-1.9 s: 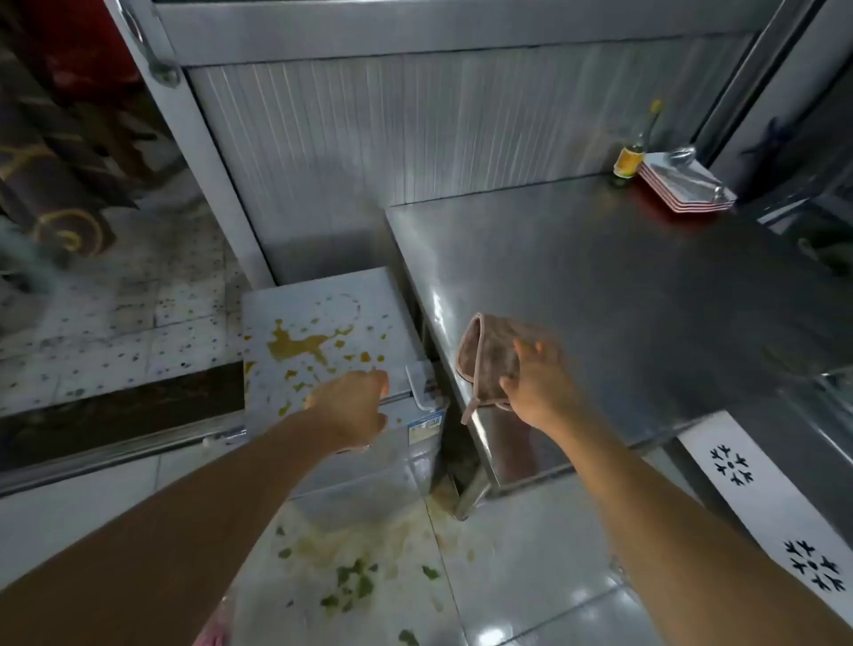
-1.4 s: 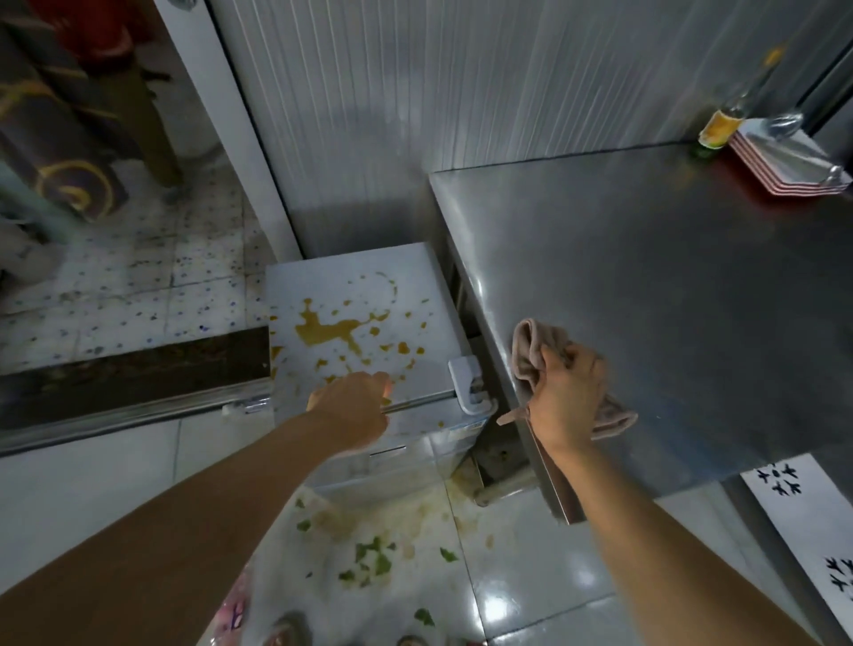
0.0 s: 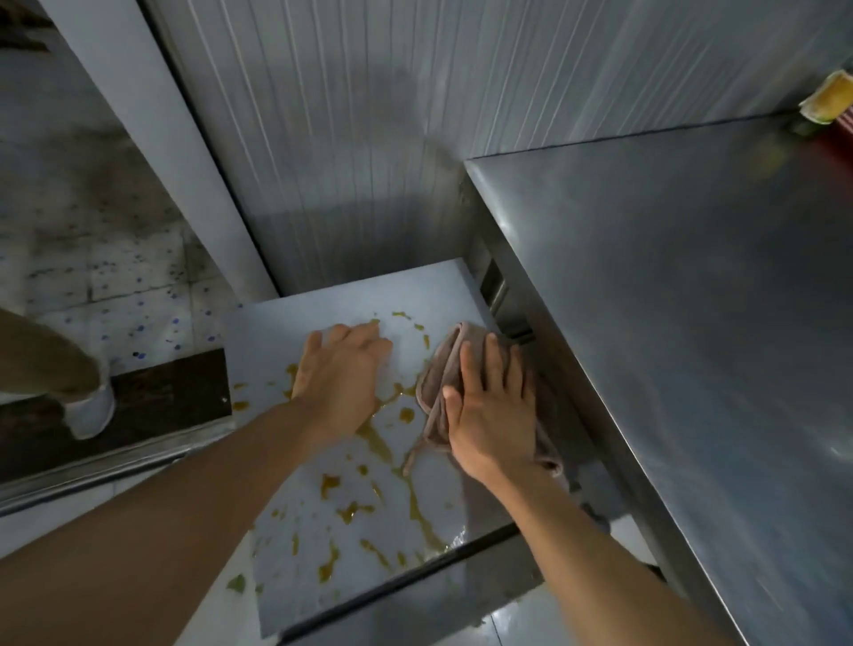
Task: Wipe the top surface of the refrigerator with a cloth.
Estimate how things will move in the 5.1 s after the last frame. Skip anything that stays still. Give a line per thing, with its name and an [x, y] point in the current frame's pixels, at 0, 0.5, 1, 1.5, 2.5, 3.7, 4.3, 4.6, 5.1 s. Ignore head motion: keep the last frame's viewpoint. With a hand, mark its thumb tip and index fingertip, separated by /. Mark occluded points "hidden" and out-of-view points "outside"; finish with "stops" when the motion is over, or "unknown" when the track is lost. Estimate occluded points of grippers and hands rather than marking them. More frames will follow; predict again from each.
brown cloth: [469, 393] [455, 358] [436, 297] [355, 317] [280, 431] [480, 448] [414, 475] [303, 474] [338, 578]
left hand: [367, 379]/[393, 335] [340, 348]/[367, 309] [314, 335]/[330, 299] [220, 364]/[246, 339] [179, 413]/[194, 353] [275, 457]/[305, 408] [223, 488]/[247, 424] [175, 502]/[202, 436] [242, 534]/[276, 465]
right hand: [452, 384]/[470, 346] [441, 351]/[449, 318] [424, 283]/[424, 256] [327, 313]/[331, 275] [219, 472]/[210, 407] [463, 451]/[486, 396] [378, 489]/[404, 425] [245, 485]/[279, 417] [308, 606]/[328, 528]

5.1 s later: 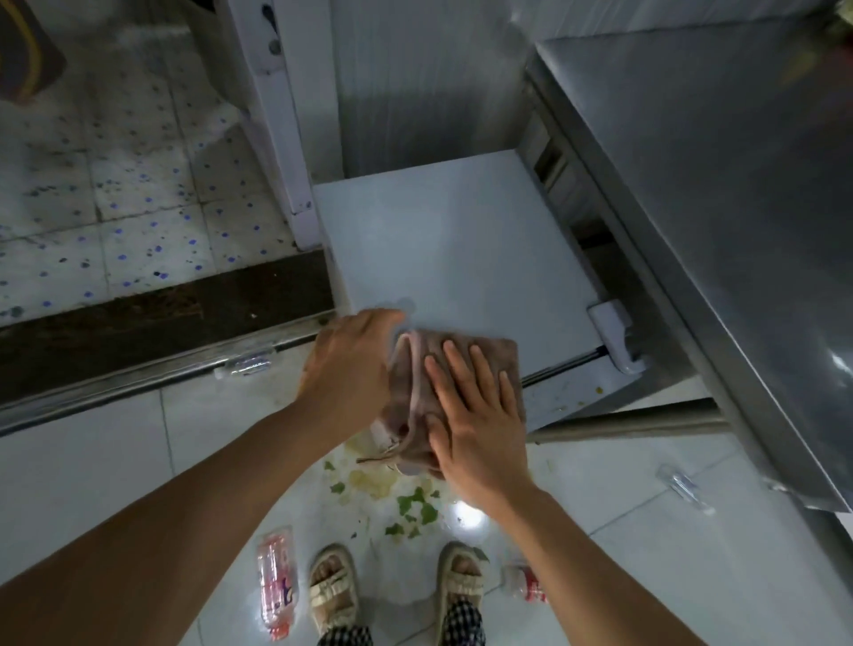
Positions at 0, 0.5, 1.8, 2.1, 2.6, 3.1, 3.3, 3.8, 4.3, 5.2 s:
brown cloth: [450, 393] [557, 389] [510, 411] [570, 387] [464, 428] [492, 416] [579, 380] [529, 438] [454, 438] hidden
left hand: [377, 354]/[399, 302] [429, 381]/[449, 345] [387, 408]/[417, 365] [376, 411]/[407, 364] [367, 420]/[398, 370] [384, 420]/[409, 366] [430, 429]/[457, 380] [438, 442]/[454, 394] [426, 361]/[457, 362] unknown
right hand: [431, 411]/[436, 360] [550, 407]/[558, 370] [488, 420]/[494, 387] [562, 388]/[577, 372] [434, 449]/[455, 417] [493, 456]/[479, 423] [592, 407]/[584, 373] [543, 429]/[536, 417] [534, 452]/[547, 377] unknown

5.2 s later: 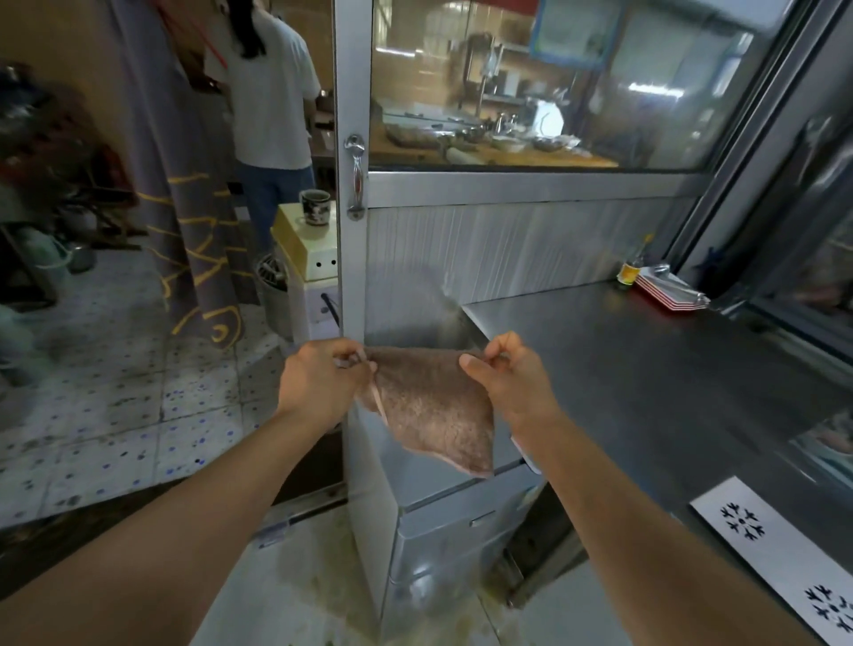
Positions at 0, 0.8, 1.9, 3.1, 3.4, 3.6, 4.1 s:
brown cloth: [433, 402] [459, 387] [512, 452] [500, 440] [501, 437] [490, 415] [495, 441]
left hand: [370, 361]/[371, 364] [415, 341]/[404, 349] [494, 460]/[477, 447] [437, 418]/[436, 396] [436, 420]/[424, 394] stops
right hand: [460, 357]/[484, 358] [512, 350]/[506, 356] [542, 437]/[537, 417] [489, 447]/[509, 425] [480, 451]/[509, 420] [474, 423]/[503, 395] [492, 466]/[506, 442]

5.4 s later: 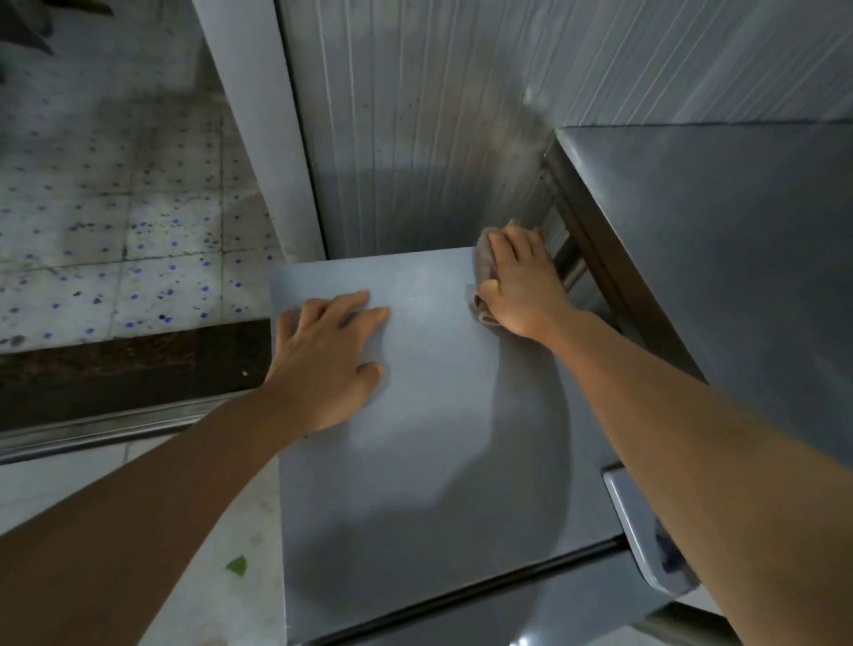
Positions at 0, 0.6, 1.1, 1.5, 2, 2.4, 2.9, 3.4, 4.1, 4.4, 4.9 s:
brown cloth: [496, 277] [286, 303] [306, 365] [461, 340] [569, 395] [389, 500] [308, 382] [474, 486] [588, 546] [411, 598] [582, 556]
left hand: [379, 357]/[384, 299] [227, 400]/[217, 338] [240, 414]/[242, 349] [284, 440]/[299, 371] [280, 480]/[310, 414] [277, 499]/[287, 409] [192, 497]/[206, 412] [288, 562]/[330, 481] [285, 645]/[314, 556] outside/[288, 610] outside/[286, 618]
right hand: [483, 277]/[492, 230] [268, 297]/[267, 257] [300, 392]/[290, 324] [429, 374]/[449, 302] [539, 425]/[579, 358] [371, 557]/[376, 463] [264, 442]/[279, 352] [444, 527]/[478, 444] [571, 607]/[591, 524] outside/[391, 584] [571, 608]/[575, 546]

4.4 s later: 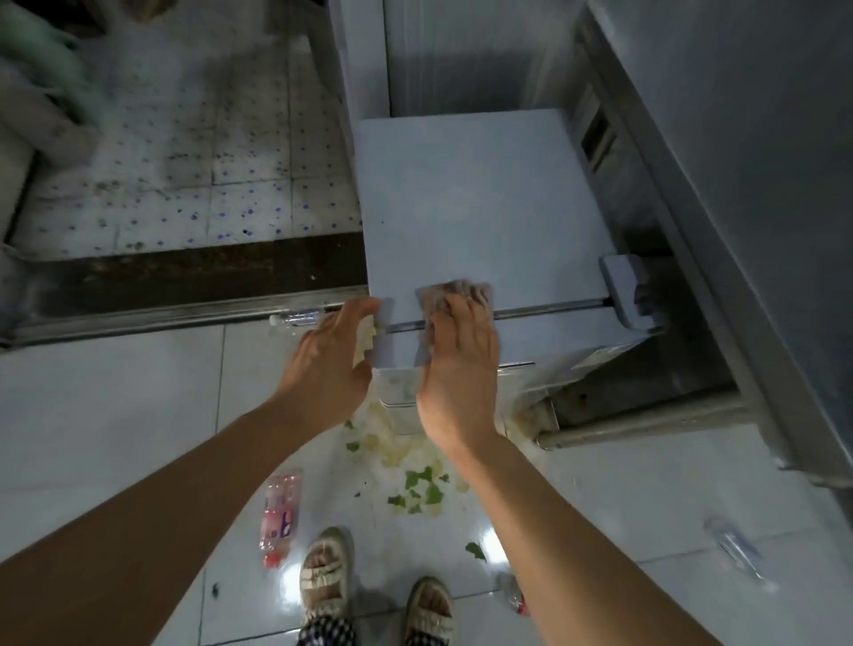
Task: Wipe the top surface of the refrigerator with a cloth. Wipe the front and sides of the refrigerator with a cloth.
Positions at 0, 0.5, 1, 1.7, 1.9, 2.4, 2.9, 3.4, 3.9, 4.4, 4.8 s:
brown cloth: [453, 309] [574, 301] [370, 328] [600, 316] [608, 326] [622, 352] [602, 363] [533, 368] [474, 365] [466, 377] [441, 373]
left hand: [370, 356]/[377, 298] [357, 372]/[375, 303] [311, 383]/[325, 318] [437, 359]/[435, 358] [433, 357]/[431, 353] [423, 371]/[423, 338] [413, 377]/[401, 340] [390, 381]/[392, 350] [362, 374]/[374, 366] [376, 388]/[372, 382] [360, 400]/[352, 393]
right hand: [435, 346]/[440, 301] [564, 333]/[571, 300] [372, 376]/[358, 323] [579, 335]/[592, 307] [582, 343]/[609, 320] [595, 352]/[650, 339] [566, 369]/[617, 351] [514, 372]/[537, 359] [453, 372]/[464, 367] [433, 390]/[452, 372] [432, 377]/[419, 370]

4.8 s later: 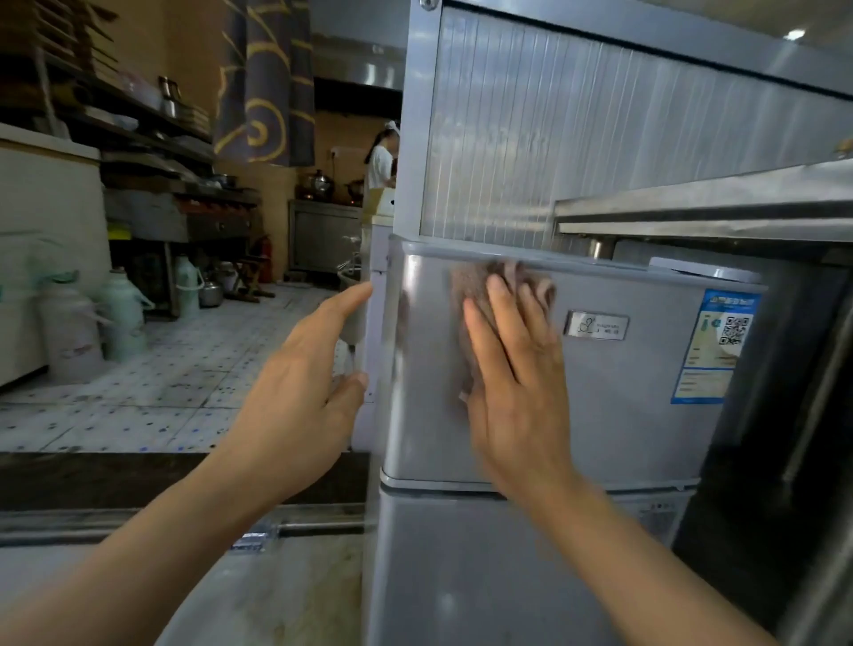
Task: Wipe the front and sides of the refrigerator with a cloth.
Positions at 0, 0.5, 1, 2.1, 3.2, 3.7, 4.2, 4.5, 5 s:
brown cloth: [500, 320] [403, 440] [545, 362] [579, 439] [463, 460] [502, 483] [673, 500] [644, 578] [569, 576]
left hand: [371, 365]/[379, 271] [325, 408]/[320, 316] [419, 397]/[398, 377] [398, 449]/[393, 440] [326, 501]/[342, 472] [363, 490]/[364, 461] [405, 481]/[380, 450] [383, 544]/[367, 527] [382, 551]/[374, 554]
right hand: [480, 365]/[473, 291] [400, 486]/[362, 458] [529, 416]/[540, 353] [543, 468]/[580, 422] [420, 506]/[440, 457] [491, 530]/[477, 496] [657, 493]/[709, 460] [619, 567]/[678, 545] [515, 595]/[554, 556]

